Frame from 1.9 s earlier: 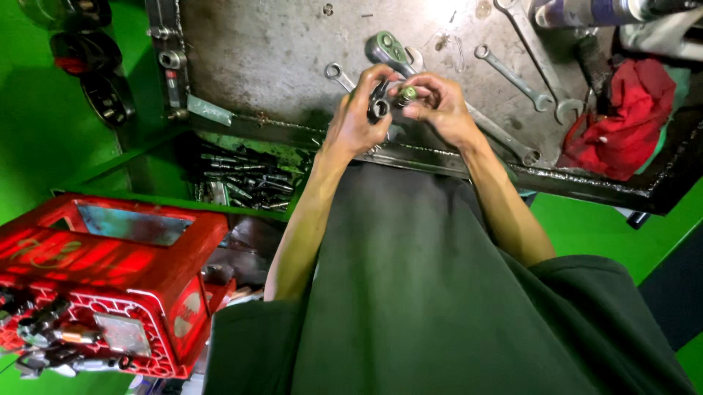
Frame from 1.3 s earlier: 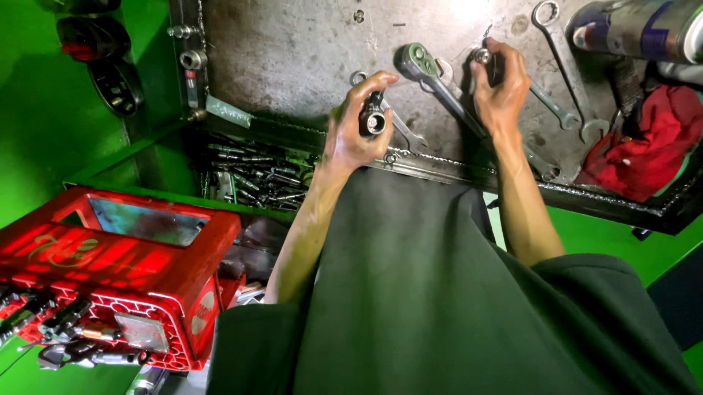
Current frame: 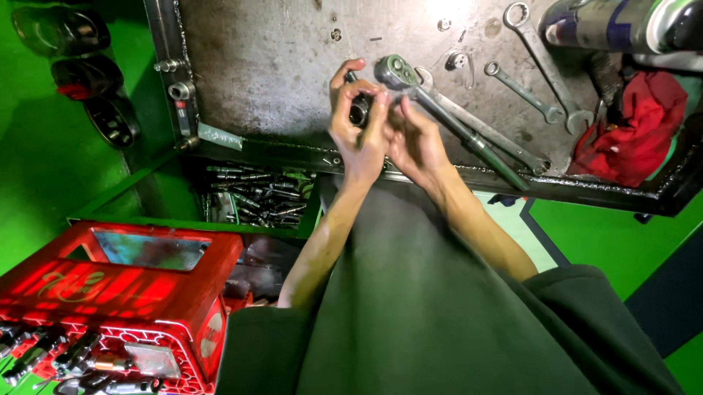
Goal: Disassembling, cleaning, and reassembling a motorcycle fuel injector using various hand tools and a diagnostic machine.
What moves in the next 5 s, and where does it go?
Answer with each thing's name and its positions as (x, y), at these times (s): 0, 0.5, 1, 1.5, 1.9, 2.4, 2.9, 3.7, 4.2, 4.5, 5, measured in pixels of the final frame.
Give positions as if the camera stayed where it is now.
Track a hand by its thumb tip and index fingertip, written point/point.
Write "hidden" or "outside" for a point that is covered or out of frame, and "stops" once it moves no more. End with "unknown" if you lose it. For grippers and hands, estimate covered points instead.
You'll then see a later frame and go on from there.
black fuel injector body: (358, 104) (383, 131) (351, 128) (395, 46) (374, 52) (374, 52) hidden hidden hidden hidden hidden
tiny round metal injector part: hidden hidden hidden hidden (334, 114) (359, 131) hidden hidden hidden hidden hidden
left hand: (381, 97)/(378, 92) (317, 82)/(347, 69) (349, 79)/(383, 86) (354, 108)/(347, 74) (316, 78)/(346, 64) (327, 91)/(384, 70) (328, 136)/(338, 128) (475, 280)/(469, 278) (556, 388)/(554, 385) outside outside
right hand: (402, 99)/(386, 98) (413, 139)/(417, 118) (386, 142)/(374, 127) (420, 11)/(438, 5) (424, 38)/(455, 6) (359, 133)/(365, 119) (391, 119)/(399, 103) (496, 307)/(498, 301) outside/(561, 391) outside outside

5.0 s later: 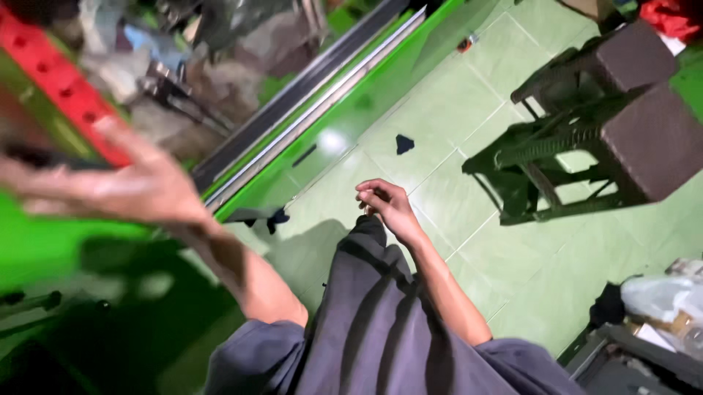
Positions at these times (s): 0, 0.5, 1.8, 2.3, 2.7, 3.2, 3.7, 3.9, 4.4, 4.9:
sliding glass machine door: (209, 88) (236, 31) hidden hidden hidden hidden hidden hidden hidden hidden
left hand: (91, 123)/(0, 153) (97, 217)/(97, 226) outside outside outside outside outside outside outside outside
right hand: (362, 193)/(358, 191) (340, 111)/(334, 105) outside outside unknown

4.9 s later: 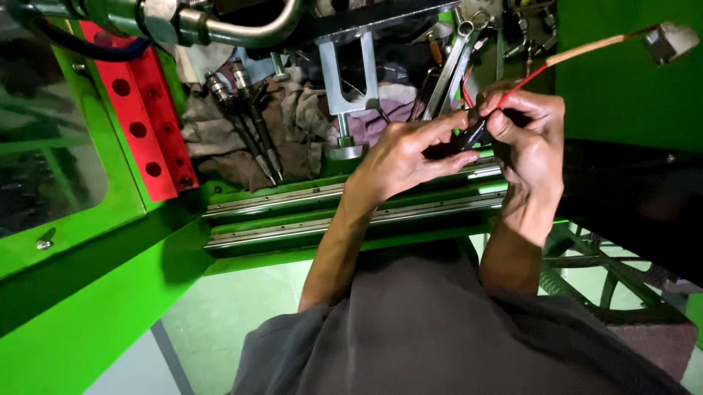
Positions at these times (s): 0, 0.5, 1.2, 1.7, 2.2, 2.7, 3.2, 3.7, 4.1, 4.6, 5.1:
red adapter wire with grey connector: (555, 61) (550, 68) (542, 83) (547, 81) (522, 75) (488, 86) (477, 114) (467, 93) (467, 90) (480, 94) (488, 95)
left hand: (469, 161)/(472, 122) (465, 155)/(465, 111) (455, 174)/(448, 129) (455, 187)/(452, 135) (451, 147)/(455, 120) (440, 135)/(437, 115) (413, 136)/(422, 125) (426, 140)/(423, 125) (425, 149)/(424, 129) (422, 139)/(420, 119) (423, 137)/(426, 117)
right hand: (488, 103)/(485, 109) (463, 112)/(471, 108) (458, 138)/(464, 125) (468, 139)/(465, 127) (445, 109)/(457, 99) (428, 108)/(433, 97) (430, 110)/(428, 111) (421, 124)/(424, 114) (424, 123)/(426, 116) (427, 118)/(426, 111) (432, 114)/(434, 110)

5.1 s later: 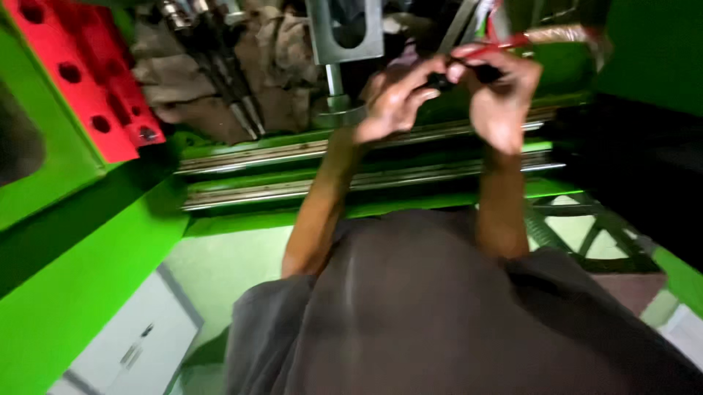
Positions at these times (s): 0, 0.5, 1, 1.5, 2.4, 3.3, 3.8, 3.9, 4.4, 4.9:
red adapter wire with grey connector: (525, 38) (529, 49) (518, 43) (586, 8) hidden hidden hidden hidden outside (559, 27)
left hand: (435, 89)/(442, 63) (438, 91)/(446, 70) (432, 98)/(438, 78) (423, 111)/(428, 93) (471, 83)/(477, 55) (461, 92)/(466, 56) (438, 72)/(436, 46) (436, 74)/(432, 51) (442, 92)/(429, 62) (451, 100)/(444, 80)
right hand: (449, 60)/(453, 56) (452, 72)/(458, 61) (442, 79)/(449, 56) (582, 24)/(591, 13) (448, 85)/(453, 65) (448, 92)/(460, 105) (440, 37)/(455, 38) (432, 24)/(457, 13) (488, 34)/outside (475, 50)/(487, 43)

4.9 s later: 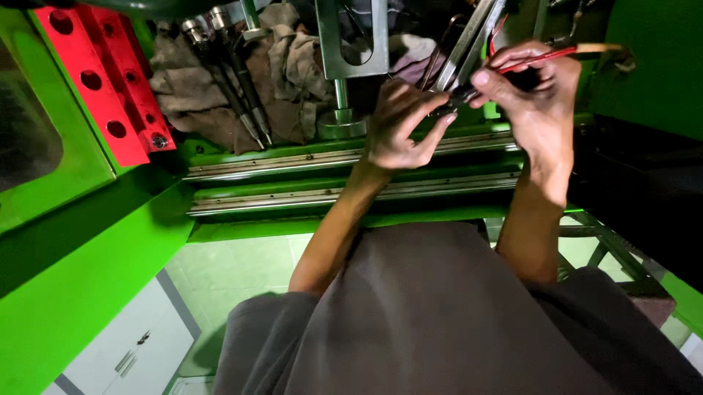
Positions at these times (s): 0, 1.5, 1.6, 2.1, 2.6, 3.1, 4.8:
red adapter wire with grey connector: (555, 54) (542, 71) (555, 58) (672, 12) outside outside outside
left hand: (453, 119)/(447, 100) (441, 109)/(443, 94) (419, 151)/(448, 94) (468, 61)/(487, 18) outside outside (375, 190)/(385, 188)
right hand: (475, 73)/(487, 66) (445, 95)/(460, 90) (455, 87)/(470, 85) outside unknown

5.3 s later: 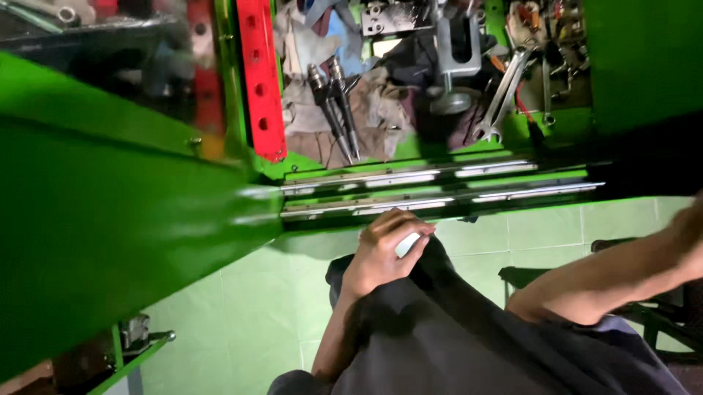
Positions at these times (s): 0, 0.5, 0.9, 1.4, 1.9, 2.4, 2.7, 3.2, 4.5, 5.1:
sliding glass machine door: hidden (502, 125) (433, 139) (418, 142) (418, 142) (418, 142) (418, 142) (418, 142) (418, 142) hidden
left hand: (426, 236)/(431, 232) (390, 268)/(394, 265) (384, 277)/(365, 291) (500, 267)/(510, 270) outside outside outside outside outside (37, 324)/(32, 314)

